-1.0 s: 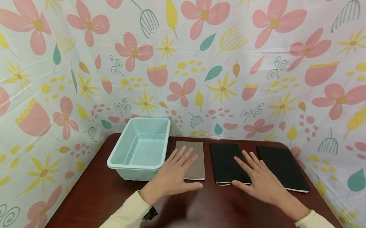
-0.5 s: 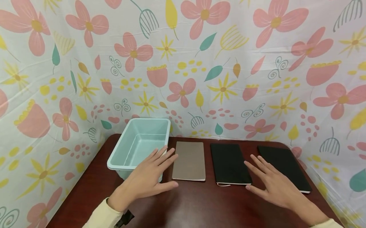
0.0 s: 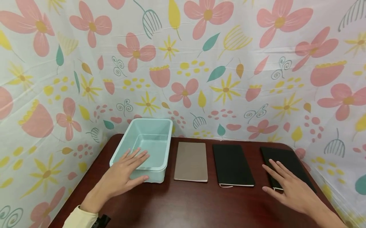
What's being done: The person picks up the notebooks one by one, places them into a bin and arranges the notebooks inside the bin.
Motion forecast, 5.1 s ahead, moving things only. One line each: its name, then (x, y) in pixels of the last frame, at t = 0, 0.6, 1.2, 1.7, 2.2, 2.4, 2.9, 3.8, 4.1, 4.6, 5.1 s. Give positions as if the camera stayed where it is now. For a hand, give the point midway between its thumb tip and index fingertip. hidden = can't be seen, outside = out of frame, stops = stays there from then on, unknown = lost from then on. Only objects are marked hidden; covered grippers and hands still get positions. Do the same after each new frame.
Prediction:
black notebook: (286, 167) (286, 167) (286, 167) (286, 167) (286, 167) (286, 167) (286, 169) (288, 170) (288, 171) (290, 171) (276, 156)
left hand: (155, 166) (131, 168) (128, 169) stops
right hand: (269, 177) (287, 182) (296, 185) (305, 181) (306, 179) (307, 181) (307, 183) (307, 184) (313, 185) (319, 184) (305, 170)

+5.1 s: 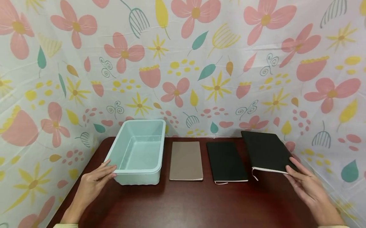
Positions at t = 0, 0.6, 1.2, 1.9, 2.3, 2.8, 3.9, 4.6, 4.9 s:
black notebook: (268, 151) (229, 135) (181, 128) (151, 130) (144, 133) (140, 137) (137, 146) (136, 149) (138, 153)
right hand: (295, 163) (256, 144) (207, 131) (172, 130) (164, 132) (159, 135) (151, 139) (148, 147) (154, 146)

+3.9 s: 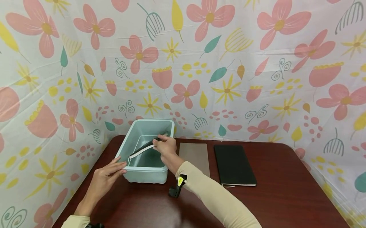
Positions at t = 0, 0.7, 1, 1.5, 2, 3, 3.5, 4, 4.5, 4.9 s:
black notebook: (147, 145) (146, 147) (148, 152) (153, 155) stops
right hand: (161, 138) (158, 147) (163, 146) (170, 139) (200, 134) (253, 159) (250, 168) (250, 173) stops

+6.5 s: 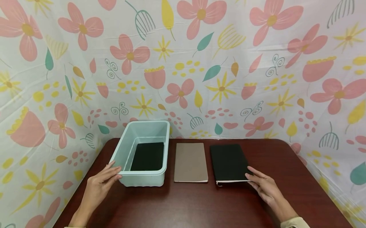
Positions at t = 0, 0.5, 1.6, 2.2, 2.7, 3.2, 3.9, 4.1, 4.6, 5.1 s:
black notebook: (230, 163) (234, 162) (206, 139) (172, 134) (155, 136) (149, 137) (143, 141) (142, 142) (143, 147) (144, 151)
right hand: (252, 171) (257, 172) (233, 147) (199, 138) (181, 138) (172, 137) (162, 140) (161, 141) (159, 142) (156, 150)

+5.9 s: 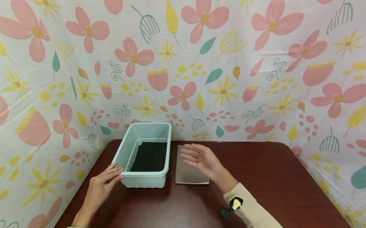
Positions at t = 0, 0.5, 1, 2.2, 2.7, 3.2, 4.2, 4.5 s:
right hand: (194, 145) (210, 156) (208, 168) (206, 174) (207, 174) (206, 174) (211, 172) (213, 171)

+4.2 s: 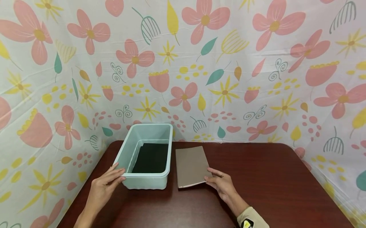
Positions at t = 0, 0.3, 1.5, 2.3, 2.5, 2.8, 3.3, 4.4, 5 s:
taupe notebook: (192, 167) (193, 167) (202, 157) (176, 139) (169, 137) (160, 138) (150, 141) (147, 149) (145, 153)
right hand: (213, 173) (214, 172) (225, 164) (203, 142) (196, 139) (186, 139) (173, 142) (165, 145) (163, 150)

